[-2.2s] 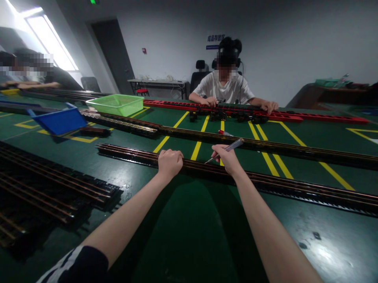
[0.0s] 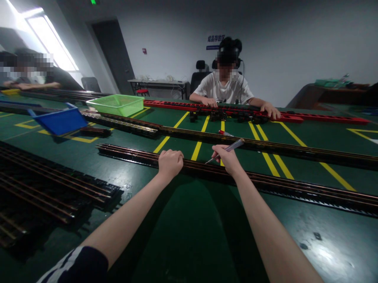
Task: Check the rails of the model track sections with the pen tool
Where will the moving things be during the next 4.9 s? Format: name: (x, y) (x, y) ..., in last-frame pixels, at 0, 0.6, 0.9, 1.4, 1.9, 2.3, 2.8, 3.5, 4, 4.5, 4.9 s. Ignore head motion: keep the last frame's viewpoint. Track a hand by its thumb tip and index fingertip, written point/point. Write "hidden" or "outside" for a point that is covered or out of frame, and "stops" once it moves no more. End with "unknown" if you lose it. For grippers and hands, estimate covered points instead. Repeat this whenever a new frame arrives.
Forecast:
long black model track section with metal rails: (239, 176) (239, 176) (239, 177) (239, 176) (237, 176) (233, 175) (231, 174) (230, 175) (230, 174) (230, 174) (224, 174)
left hand: (180, 154)/(182, 159) (180, 155)/(182, 159) (185, 155)/(186, 159) (196, 160)/(193, 163) (190, 155)/(187, 163) (183, 154)/(181, 163) (180, 153)/(178, 162) (178, 153)/(178, 161) (188, 157)/(186, 160) (192, 157)/(191, 163) (187, 155)/(186, 162)

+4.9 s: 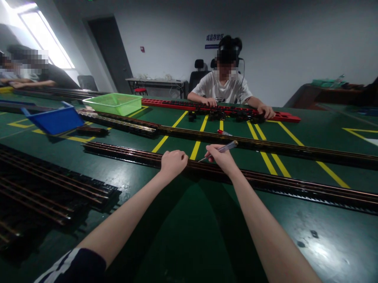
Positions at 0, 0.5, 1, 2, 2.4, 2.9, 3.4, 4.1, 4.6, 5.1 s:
long black model track section with metal rails: (223, 174) (220, 172) (219, 173) (220, 173) (220, 172) (220, 173) (218, 173) (213, 172) stops
left hand: (185, 154)/(185, 162) (179, 153)/(180, 160) (179, 153)/(179, 160) (179, 153)/(179, 160) (179, 153)/(181, 158) (195, 160)/(194, 163) (187, 157)/(187, 162) (180, 155)/(180, 161) stops

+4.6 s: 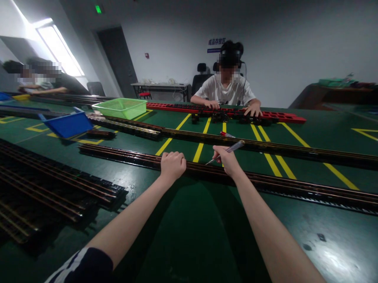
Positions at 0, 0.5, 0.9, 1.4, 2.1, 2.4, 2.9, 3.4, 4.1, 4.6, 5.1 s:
long black model track section with metal rails: (215, 174) (215, 174) (215, 174) (215, 174) (215, 174) (215, 174) (215, 174) (215, 174) (216, 174) (216, 173) (207, 173)
silver-gray pen tool: (227, 151) (227, 151) (227, 151) (226, 151) (226, 151) (226, 151) (226, 151) (227, 151) (226, 150) (226, 150) (215, 155)
left hand: (183, 157)/(183, 162) (183, 157)/(183, 162) (183, 157)/(183, 162) (183, 157)/(183, 162) (183, 157)/(183, 162) (183, 157)/(184, 162) (183, 157)/(183, 163) (183, 157)/(184, 163) (187, 158)/(186, 163) (191, 159)/(189, 165) (179, 158)/(179, 163)
right hand: (212, 146)/(215, 158) (213, 147)/(215, 158) (212, 147)/(214, 158) (212, 147)/(214, 158) (212, 147)/(214, 158) (212, 147)/(214, 158) (212, 147)/(214, 158) (212, 147)/(213, 158) (212, 147)/(214, 158) (212, 147)/(213, 158) (200, 150)/(201, 160)

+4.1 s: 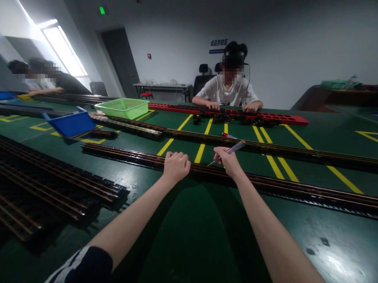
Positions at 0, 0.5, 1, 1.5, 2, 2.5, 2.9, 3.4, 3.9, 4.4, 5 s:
long black model track section with metal rails: (217, 175) (217, 174) (209, 174) (207, 174) (210, 174) (210, 175) (210, 175) (210, 175) stops
silver-gray pen tool: (228, 152) (227, 152) (216, 156) (221, 155) (226, 154) (228, 154) (227, 155) (227, 154) (228, 155) (229, 156) (235, 158)
left hand: (188, 159)/(187, 163) (192, 160)/(190, 166) (180, 159)/(180, 163) (180, 159)/(179, 163) (191, 163)/(190, 165) (194, 163)/(193, 167) stops
right hand: (213, 148)/(215, 159) (213, 148)/(215, 159) (201, 150)/(203, 161) (207, 150)/(208, 161) (211, 151)/(213, 161) (214, 150)/(215, 161) (213, 150)/(214, 161) (213, 150)/(214, 161) (213, 151)/(215, 162) (215, 151)/(215, 162) (220, 153)/(221, 163)

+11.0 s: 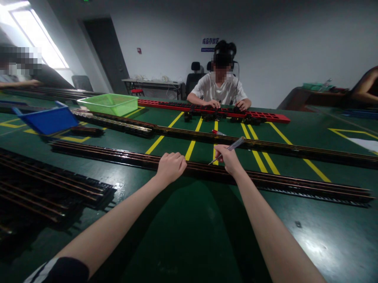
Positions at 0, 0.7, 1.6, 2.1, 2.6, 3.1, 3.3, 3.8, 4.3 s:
long black model track section with metal rails: (197, 170) (197, 170) (197, 170) (198, 170) (197, 170) (191, 170) (187, 169) (183, 169) (182, 168)
silver-gray pen tool: (227, 149) (227, 149) (227, 149) (227, 149) (228, 149) (220, 152) (217, 152) (219, 153) (221, 151)
left hand: (185, 159)/(183, 164) (185, 159)/(183, 164) (185, 159)/(183, 164) (185, 159)/(184, 164) (201, 161)/(198, 165) (189, 159)/(187, 165) (183, 158)/(181, 166) (178, 157)/(177, 165) (179, 157)/(177, 165)
right hand: (214, 146)/(217, 157) (213, 146)/(217, 157) (213, 147)/(217, 157) (213, 146)/(217, 157) (214, 146)/(216, 157) (205, 148)/(207, 159) (202, 149)/(204, 159) (204, 149)/(206, 159) (206, 148)/(208, 159)

